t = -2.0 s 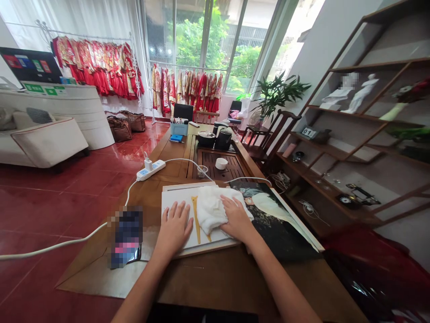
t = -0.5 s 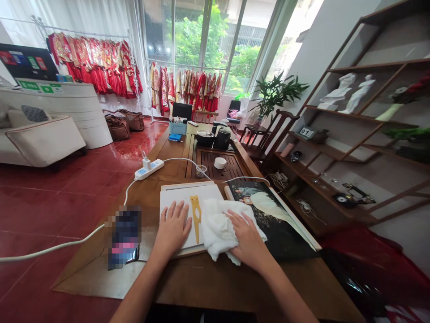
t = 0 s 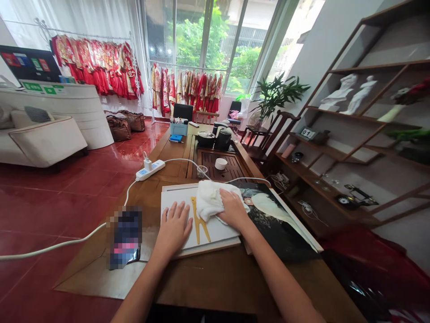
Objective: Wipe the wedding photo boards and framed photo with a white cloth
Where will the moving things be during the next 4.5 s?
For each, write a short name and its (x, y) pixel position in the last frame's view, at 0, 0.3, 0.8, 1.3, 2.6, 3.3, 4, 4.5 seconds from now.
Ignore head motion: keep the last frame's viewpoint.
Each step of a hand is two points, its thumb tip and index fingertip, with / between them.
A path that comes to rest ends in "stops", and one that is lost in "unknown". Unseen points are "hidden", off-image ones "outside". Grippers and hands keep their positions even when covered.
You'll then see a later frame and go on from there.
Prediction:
white cloth: (218, 199) (219, 203) (229, 229) (218, 201) (217, 199) (229, 230) (216, 198) (228, 229)
right hand: (216, 211)/(213, 195) (218, 215)/(213, 199) (229, 240)/(220, 223) (217, 213)/(213, 197) (216, 211)/(213, 195) (228, 242)/(219, 224) (214, 212)/(211, 196) (227, 243)/(219, 225)

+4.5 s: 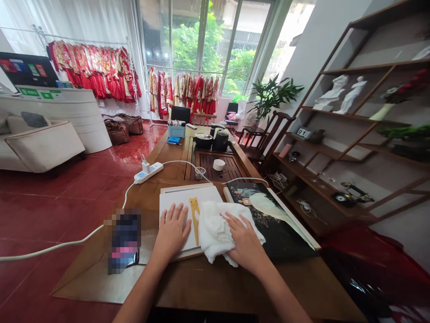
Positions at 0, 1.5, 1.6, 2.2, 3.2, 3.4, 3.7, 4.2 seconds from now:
white cloth: (226, 229) (213, 201) (213, 202) (220, 216) (227, 232) (219, 213) (213, 197) (225, 229)
right hand: (225, 243)/(217, 226) (212, 214)/(209, 198) (212, 215)/(209, 199) (219, 229)/(214, 214) (227, 244)/(218, 224) (219, 225)/(212, 207) (211, 210)/(208, 195) (224, 243)/(216, 224)

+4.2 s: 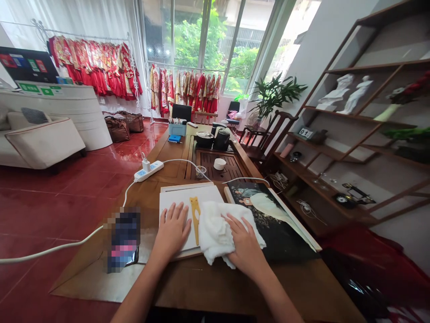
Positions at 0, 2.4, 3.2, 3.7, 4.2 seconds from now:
white cloth: (226, 230) (229, 212) (231, 210) (266, 190) (226, 210)
white wedding photo board with yellow stand: (196, 217) (197, 219) (196, 213) (179, 210) (162, 205)
left hand: (189, 221)/(189, 209) (170, 211)/(165, 196) (170, 211)/(158, 196) (144, 213)/(136, 197) (125, 217)/(119, 201)
right hand: (225, 243)/(217, 224) (239, 201)/(232, 198) (243, 203)/(230, 200) (272, 195)/(269, 185) (213, 223)/(203, 204)

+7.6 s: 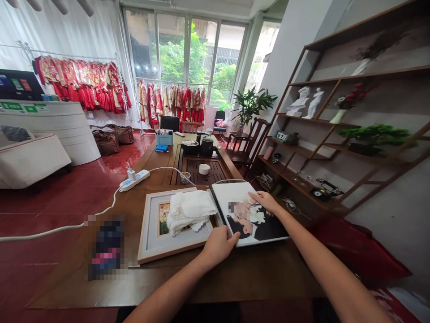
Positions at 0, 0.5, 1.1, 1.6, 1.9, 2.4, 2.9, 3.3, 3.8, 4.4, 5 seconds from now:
white cloth: (190, 211) (190, 211) (190, 211) (190, 211) (169, 206) (165, 200) (157, 221) (161, 209) (166, 203) (167, 225) (147, 207)
left hand: (239, 233)/(232, 242) (236, 231)/(233, 235) (237, 231)/(232, 239) (165, 218)/(166, 218) (158, 222)/(154, 212) (152, 224)/(155, 210) (148, 227)/(151, 212) (148, 228)/(152, 211) (148, 229)/(152, 211) (148, 229)/(151, 212) (150, 229)/(157, 212)
right hand: (249, 194)/(253, 199) (247, 194)/(254, 202) (247, 195)/(252, 202) (229, 191)/(230, 181) (179, 229)/(177, 198) (180, 213)/(177, 192) (179, 234)/(172, 224) (178, 223)/(175, 214) (183, 214)/(181, 205) (188, 241)/(186, 233) (167, 220)/(166, 209)

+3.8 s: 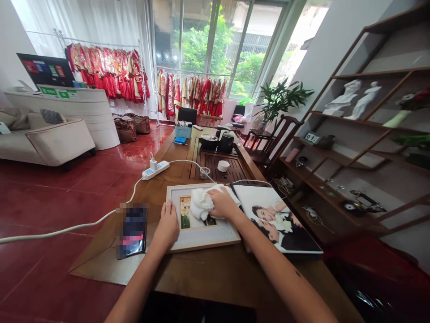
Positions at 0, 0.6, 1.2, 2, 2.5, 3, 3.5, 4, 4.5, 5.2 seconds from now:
white cloth: (208, 202) (217, 228) (190, 204) (211, 223) (209, 207) (205, 225) (218, 186) (220, 196) (235, 234) (201, 240)
right hand: (208, 211)/(205, 202) (216, 241)/(213, 232) (192, 215)/(191, 204) (209, 236)/(208, 227) (209, 215)/(208, 206) (203, 237)/(202, 228) (220, 195)/(214, 183) (224, 205)/(217, 197) (238, 250)/(229, 240) (198, 260)/(192, 244)

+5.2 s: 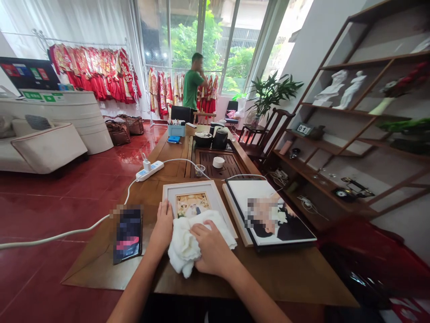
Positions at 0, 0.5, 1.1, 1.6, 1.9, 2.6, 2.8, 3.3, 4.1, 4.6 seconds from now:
white cloth: (196, 239) (219, 235) (210, 181) (213, 201) (223, 225) (176, 190) (173, 192) (201, 188) (217, 220) (205, 235)
right hand: (193, 259)/(187, 243) (219, 251)/(211, 236) (211, 187)/(208, 179) (216, 210)/(211, 201) (225, 240)/(220, 229) (181, 199)/(172, 189) (178, 200)/(172, 193) (205, 196)/(200, 191) (225, 229)/(219, 224) (207, 251)/(201, 242)

